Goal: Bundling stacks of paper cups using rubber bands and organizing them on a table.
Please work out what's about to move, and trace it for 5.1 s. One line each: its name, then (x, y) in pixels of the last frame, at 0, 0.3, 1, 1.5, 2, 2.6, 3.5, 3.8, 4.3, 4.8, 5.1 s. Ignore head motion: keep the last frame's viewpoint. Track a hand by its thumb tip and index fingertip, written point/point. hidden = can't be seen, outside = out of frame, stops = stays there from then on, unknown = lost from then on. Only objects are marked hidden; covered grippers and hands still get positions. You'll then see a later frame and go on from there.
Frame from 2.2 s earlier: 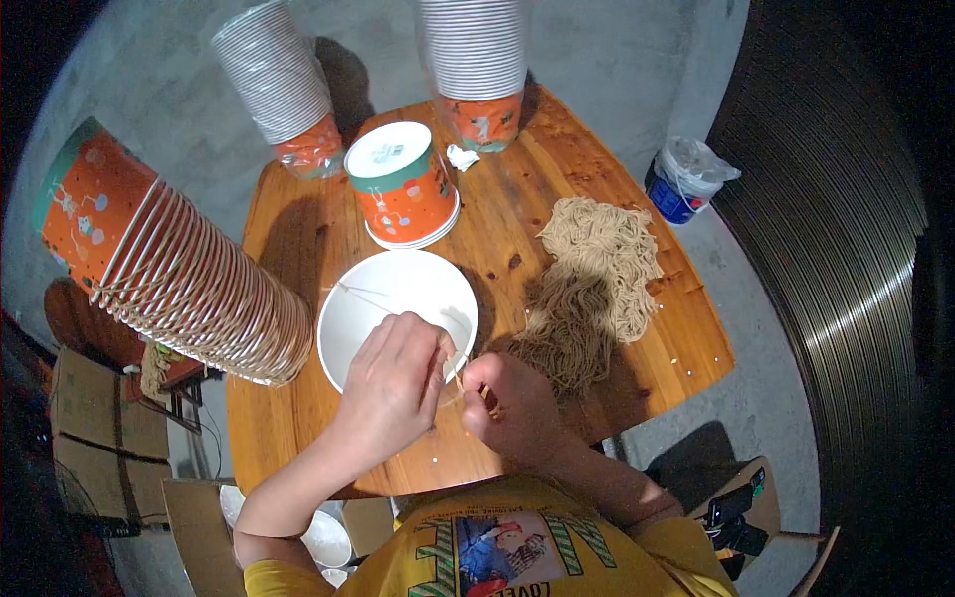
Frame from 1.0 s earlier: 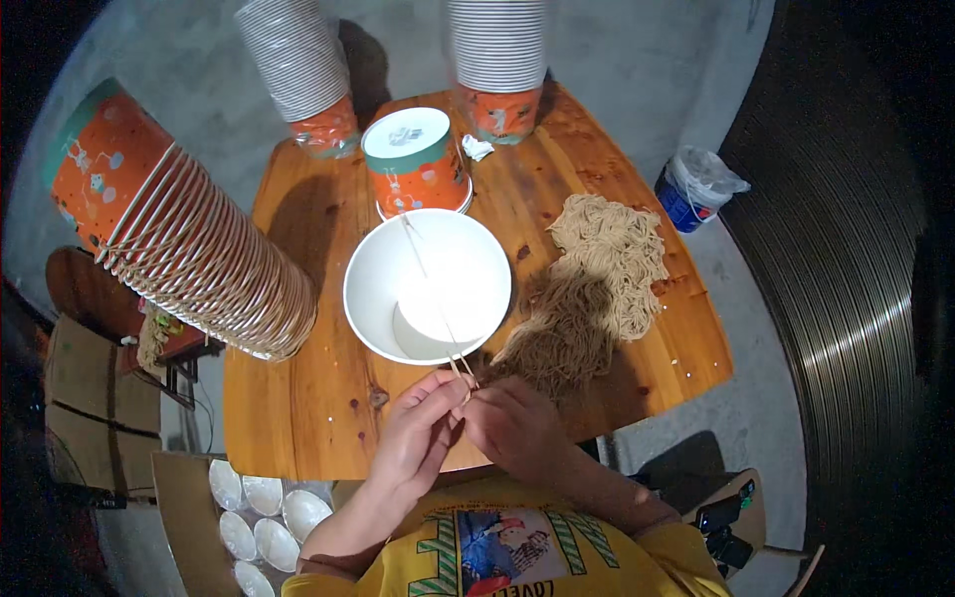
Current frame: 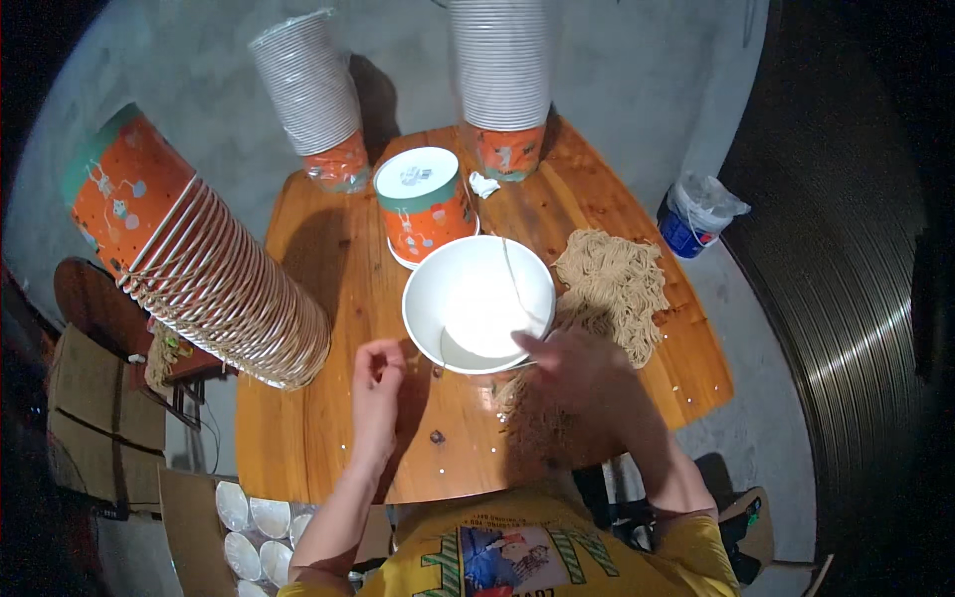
orange paper bucket: (479, 310) (483, 300) (44, 152) (66, 142) (102, 169) (125, 186) stops
orange paper bucket: (425, 203) (425, 203) (425, 203) (425, 203) (425, 203) (425, 203) (442, 218) (435, 200) (484, 195) (526, 176) (527, 182)
orange paper bucket: hidden hidden hidden hidden hidden hidden hidden hidden (410, 202) (420, 181) (413, 197)
orange paper bucket: hidden hidden hidden hidden hidden hidden hidden hidden (371, 199) (384, 135) (386, 151)
piece of tan twine: (519, 298) (542, 252) (328, 152) (173, 106) (194, 148) (213, 180) (172, 253) hidden hidden hidden hidden
left hand: (400, 363)/(396, 346) (427, 368)/(411, 307) unknown
right hand: (534, 380)/(527, 342) (552, 334)/(552, 310) (170, 37)/(168, 60) (121, 62)/(118, 54) (137, 122)/(139, 108) (182, 146)/(177, 141) (469, 195)/(470, 188) (495, 199)/(504, 198) (529, 211)/(528, 212) (568, 214)/(557, 208) (554, 221)/(540, 221)

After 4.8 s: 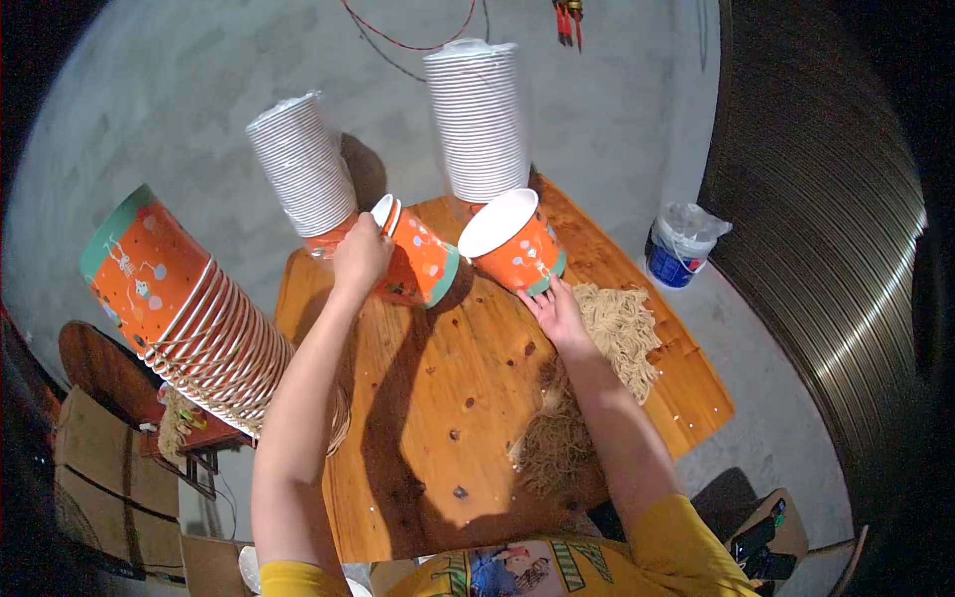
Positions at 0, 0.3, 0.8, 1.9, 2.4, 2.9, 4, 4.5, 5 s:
orange paper bucket: (382, 218) (384, 233) (354, 178) (434, 379) stops
piece of tan twine: hidden hidden hidden hidden (521, 450) (516, 445) (497, 461) (503, 462) (512, 436)
left hand: (383, 236)/(368, 232) (384, 240)/(373, 229) (340, 200)/(334, 193) (470, 455)/(470, 427) (514, 488)/(517, 485) (489, 482)/(495, 488) (492, 459)/(481, 477) (500, 470)/(484, 472) (506, 447)/(488, 437)
right hand: (555, 273)/(545, 268) (544, 281)/(532, 282) (529, 292)/(516, 303) (549, 380)/(549, 386) (528, 428)/(537, 431) (551, 390)/(549, 395) (501, 475)/(503, 456) (510, 459)/(515, 458) (519, 435)/(522, 437)

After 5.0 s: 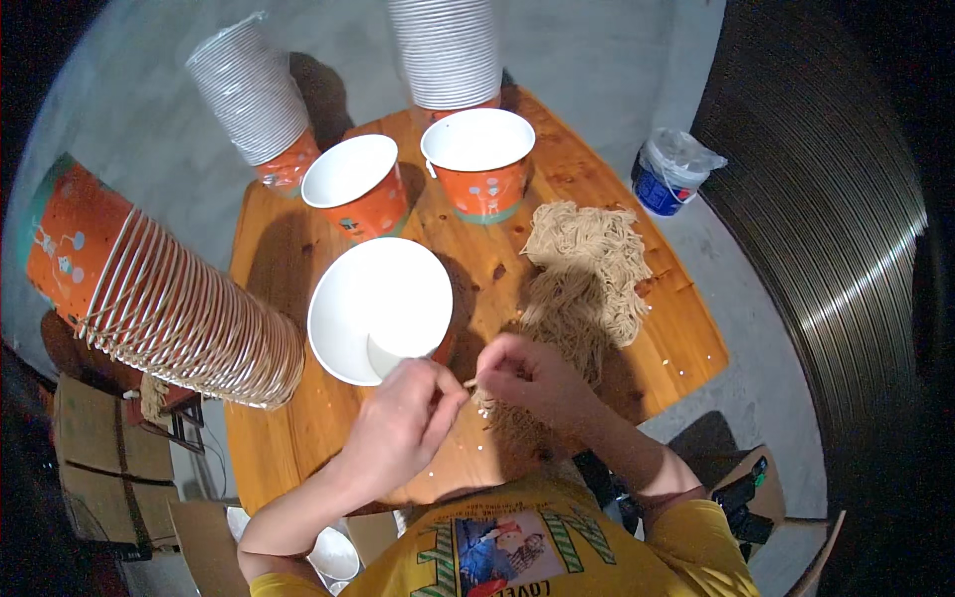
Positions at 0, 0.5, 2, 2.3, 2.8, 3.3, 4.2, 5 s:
orange paper bucket: (382, 310) (375, 316) (369, 331) (368, 333) (369, 331) (367, 331) (380, 328) (379, 328)
piece of tan twine: (472, 384) (478, 340) (456, 347) (451, 349) (451, 344) (438, 341) (440, 319) (458, 310)
left hand: (463, 398)/(441, 385) (402, 363)/(406, 314) (407, 365)/(415, 329) (423, 353)/(424, 347) (427, 344)/(420, 342) (414, 340)/(404, 337) (434, 329)/(438, 321) (450, 323)/(450, 334)
right hand: (480, 381)/(484, 383) (469, 345)/(477, 346) (433, 348)/(441, 339) (435, 352)/(446, 342) (439, 350)/(447, 342) (447, 337)/(452, 334) (447, 312)/(441, 303) (470, 326)/(476, 318)

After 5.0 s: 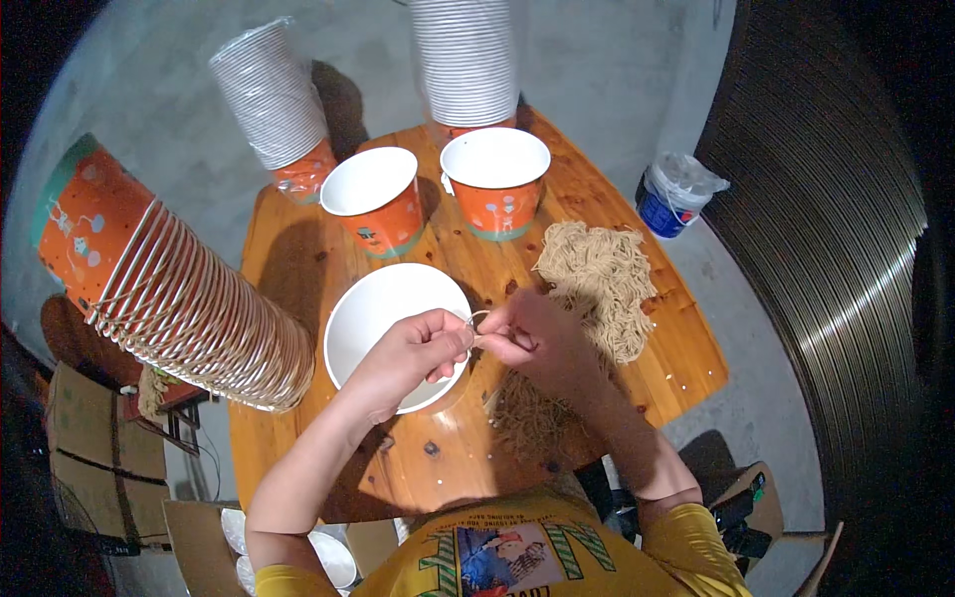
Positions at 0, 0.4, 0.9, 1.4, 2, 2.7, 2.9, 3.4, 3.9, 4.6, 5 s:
piece of tan twine: (477, 321) (471, 345) (478, 349) (475, 341) (476, 340) (471, 348) (471, 351) (473, 354) (475, 349) stops
left hand: (470, 333)/(469, 344) (464, 339)/(465, 341) (461, 356)/(466, 338) (459, 358)/(469, 322) (453, 355)/(463, 312) (454, 354)/(448, 350) (458, 353)/(448, 346) (458, 356)/(453, 345) (461, 348)/(453, 338) (464, 344)/(461, 319) (468, 339)/(462, 314)
right hand: (489, 337)/(495, 330) (469, 363)/(474, 360) (506, 330)/(498, 313) (477, 345)/(483, 336) (476, 344)/(481, 335) (474, 352)/(481, 344) (472, 356)/(481, 348) (473, 359)/(483, 354) (474, 355)/(484, 350) (486, 341)/(489, 331) (494, 350)/(489, 344)

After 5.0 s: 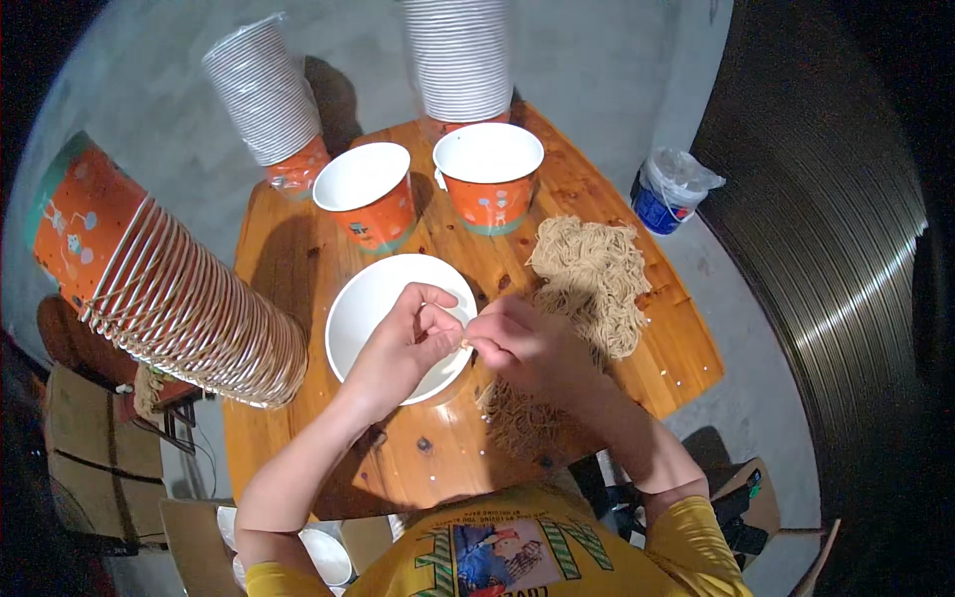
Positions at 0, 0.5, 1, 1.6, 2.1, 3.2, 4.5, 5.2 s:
left hand: (459, 334)/(453, 309) (457, 334)/(448, 310) (464, 343)/(452, 310) (461, 338)/(448, 307) (461, 340)/(457, 309) (450, 342)/(454, 336) (452, 349)/(452, 344) (458, 349)/(455, 345)
right hand: (485, 345)/(479, 338) (490, 341)/(482, 327) (476, 338)/(483, 328) (475, 338)/(475, 327) (474, 323)/(472, 334) (477, 328)/(479, 344) (485, 356)/(485, 365) (481, 371)/(482, 366)

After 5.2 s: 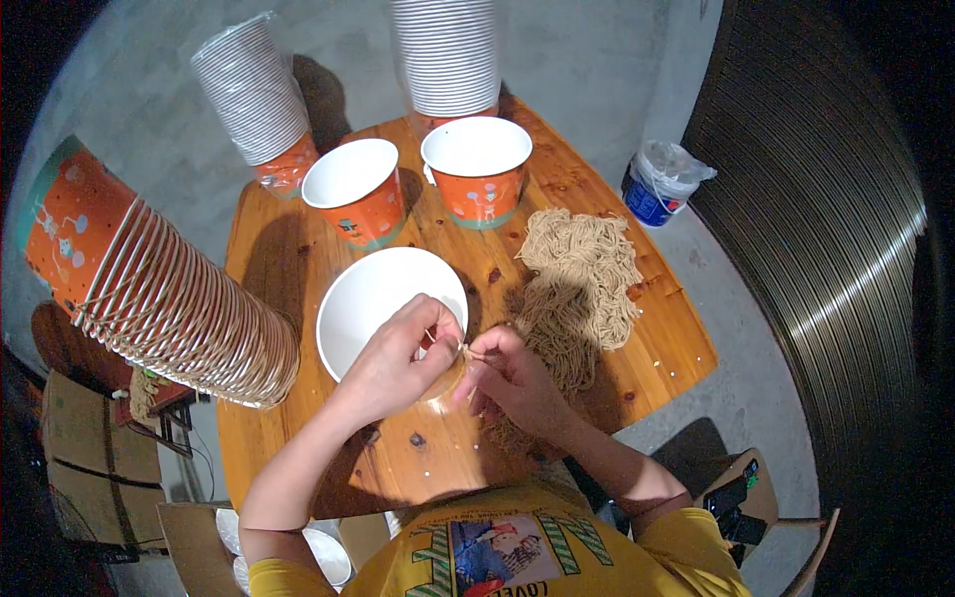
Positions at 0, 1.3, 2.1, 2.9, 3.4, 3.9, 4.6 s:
orange paper bucket: (392, 319) (392, 319) (388, 321) (397, 317) (438, 293) (438, 296) (430, 283)
piece of tan twine: (463, 349) (462, 353) (449, 393) (451, 405) (417, 406) (421, 405) (402, 423)
left hand: (449, 343)/(445, 339) (442, 338)/(434, 333) (417, 420)/(421, 410) (442, 392)/(456, 393) (401, 364)/(418, 365) (410, 370)/(429, 370) (449, 401)/(455, 378)
right hand: (473, 364)/(473, 360) (475, 371)/(482, 365) (459, 447)/(460, 438) (465, 449)/(468, 447) (432, 464)/(435, 455) (424, 466)/(428, 453) (420, 538)/(411, 522)

